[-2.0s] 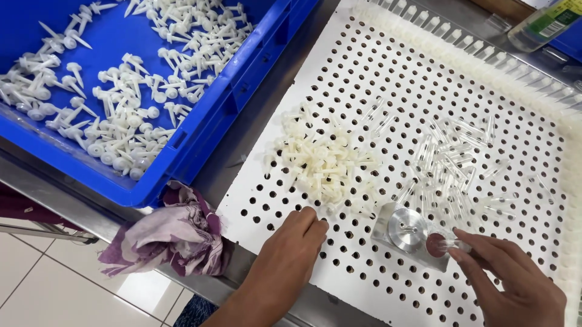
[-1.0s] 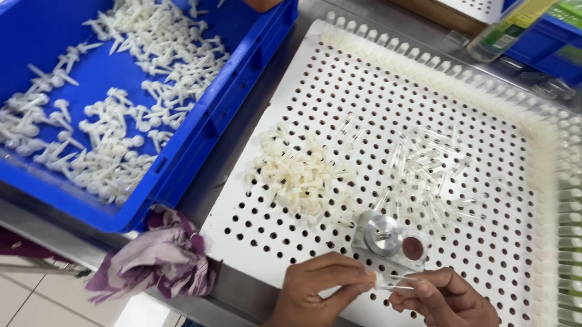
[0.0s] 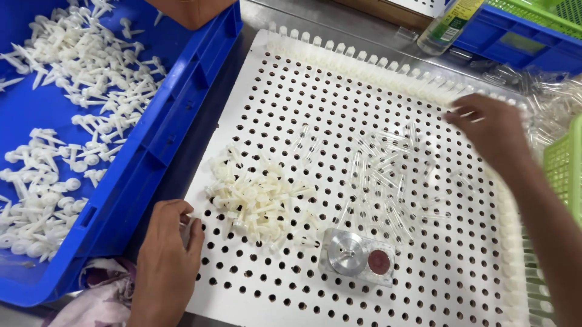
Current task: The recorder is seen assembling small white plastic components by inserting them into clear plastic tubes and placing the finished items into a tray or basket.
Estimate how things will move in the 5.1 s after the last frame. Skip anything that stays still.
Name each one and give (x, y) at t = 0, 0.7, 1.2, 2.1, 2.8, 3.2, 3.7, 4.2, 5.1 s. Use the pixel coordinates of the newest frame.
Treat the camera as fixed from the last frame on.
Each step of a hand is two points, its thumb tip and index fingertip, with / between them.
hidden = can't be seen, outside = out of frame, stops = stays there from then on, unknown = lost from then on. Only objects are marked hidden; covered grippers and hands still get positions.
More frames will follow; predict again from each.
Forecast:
clear plastic tube: hidden (391, 250) (391, 252) (382, 268) hidden hidden hidden hidden hidden
white plastic applicator plug: hidden hidden (261, 267) (362, 265) hidden hidden hidden hidden hidden
clear plastic tube: hidden hidden hidden hidden hidden hidden (401, 250) (396, 252) (351, 292)
white plastic applicator plug: hidden hidden hidden hidden hidden hidden hidden (262, 262) (331, 292)
left hand: (199, 223)/(189, 207) (242, 275)/(239, 268) (258, 279)/(258, 264) (305, 293)/(299, 271) (248, 252)/(243, 236) (247, 255)/(237, 234) (255, 267)/(250, 260) (263, 274)/(264, 264) (319, 308)/(319, 301)
right hand: (443, 122)/(454, 108) (407, 256)/(409, 239) (399, 260)/(401, 244) (420, 262)/(415, 265) (442, 156)/(444, 137) unknown

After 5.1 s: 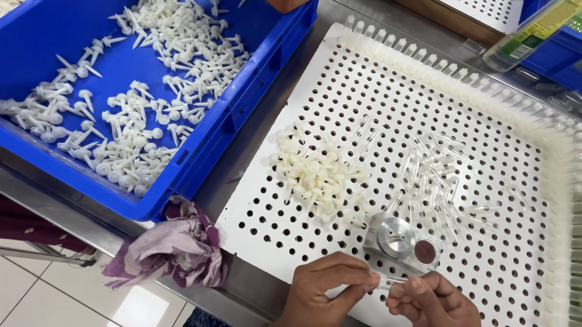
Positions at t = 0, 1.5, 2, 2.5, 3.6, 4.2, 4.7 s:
clear plastic tube: hidden hidden (452, 249) (436, 251) (423, 270) hidden hidden
left hand: (371, 287)/(374, 279) (267, 184)/(265, 170) (268, 205)/(272, 201) (288, 239)/(291, 232) (360, 268)/(356, 245) (299, 221)/(304, 202) (294, 223)/(297, 205)

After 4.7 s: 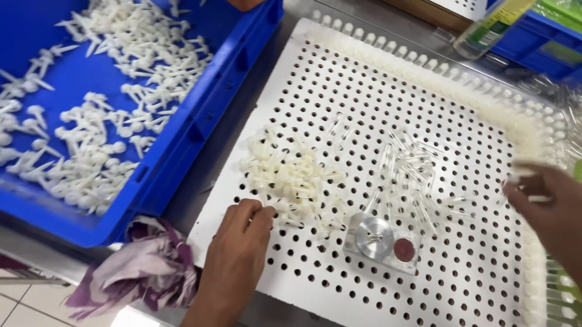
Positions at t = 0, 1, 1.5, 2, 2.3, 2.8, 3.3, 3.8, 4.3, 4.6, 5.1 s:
clear plastic tube: (511, 182) (428, 253) (389, 270) (382, 277) (382, 279) hidden hidden hidden hidden hidden hidden
white plastic applicator plug: hidden (309, 249) (357, 273) (364, 275) (364, 276) hidden hidden hidden hidden hidden hidden
clear plastic tube: hidden hidden hidden hidden hidden hidden hidden (508, 150) (460, 204) (427, 241) (428, 243)
left hand: (270, 231)/(271, 212) (307, 259)/(308, 249) (337, 270)/(348, 264) (350, 290)/(356, 280) (351, 293)/(358, 284) (313, 243)/(315, 231) (301, 236)/(305, 222) (260, 216)/(261, 200) (281, 239)/(282, 222) (275, 256)/(287, 234) (303, 287)/(309, 259)
right hand: (506, 190)/(516, 170) (447, 260)/(444, 240) (408, 274)/(407, 263) (406, 275)/(398, 272) (405, 275)/(398, 275) (538, 137)/(550, 131) (539, 129)/(547, 124) (493, 160)/(497, 148) unknown

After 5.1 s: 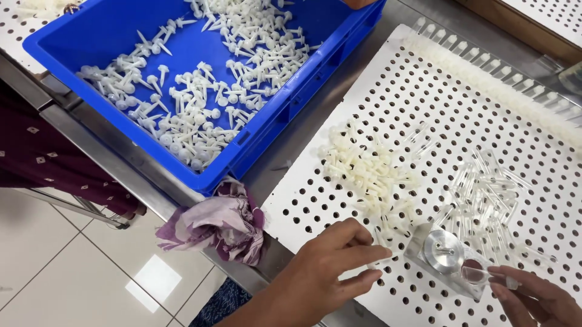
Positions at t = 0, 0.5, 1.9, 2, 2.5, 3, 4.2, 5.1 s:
clear plastic tube: (487, 276) (489, 275) (433, 298) (463, 293) hidden hidden hidden hidden
white plastic applicator plug: hidden hidden (410, 289) (439, 284) hidden hidden hidden hidden
clear plastic tube: hidden hidden hidden hidden hidden (541, 253) (456, 296) hidden
left hand: (378, 280)/(387, 255) (329, 253)/(342, 237) (405, 300)/(411, 287) (403, 295)/(405, 268) (377, 269)/(383, 250) (382, 269)/(390, 249) (393, 275)/(401, 270) (393, 273)/(393, 261)
right hand: (500, 285)/(500, 273) (503, 285)/(510, 270) (464, 300)/(454, 302) (509, 300)/(503, 299) outside (532, 263)/(540, 248) (477, 310)/(476, 288) outside

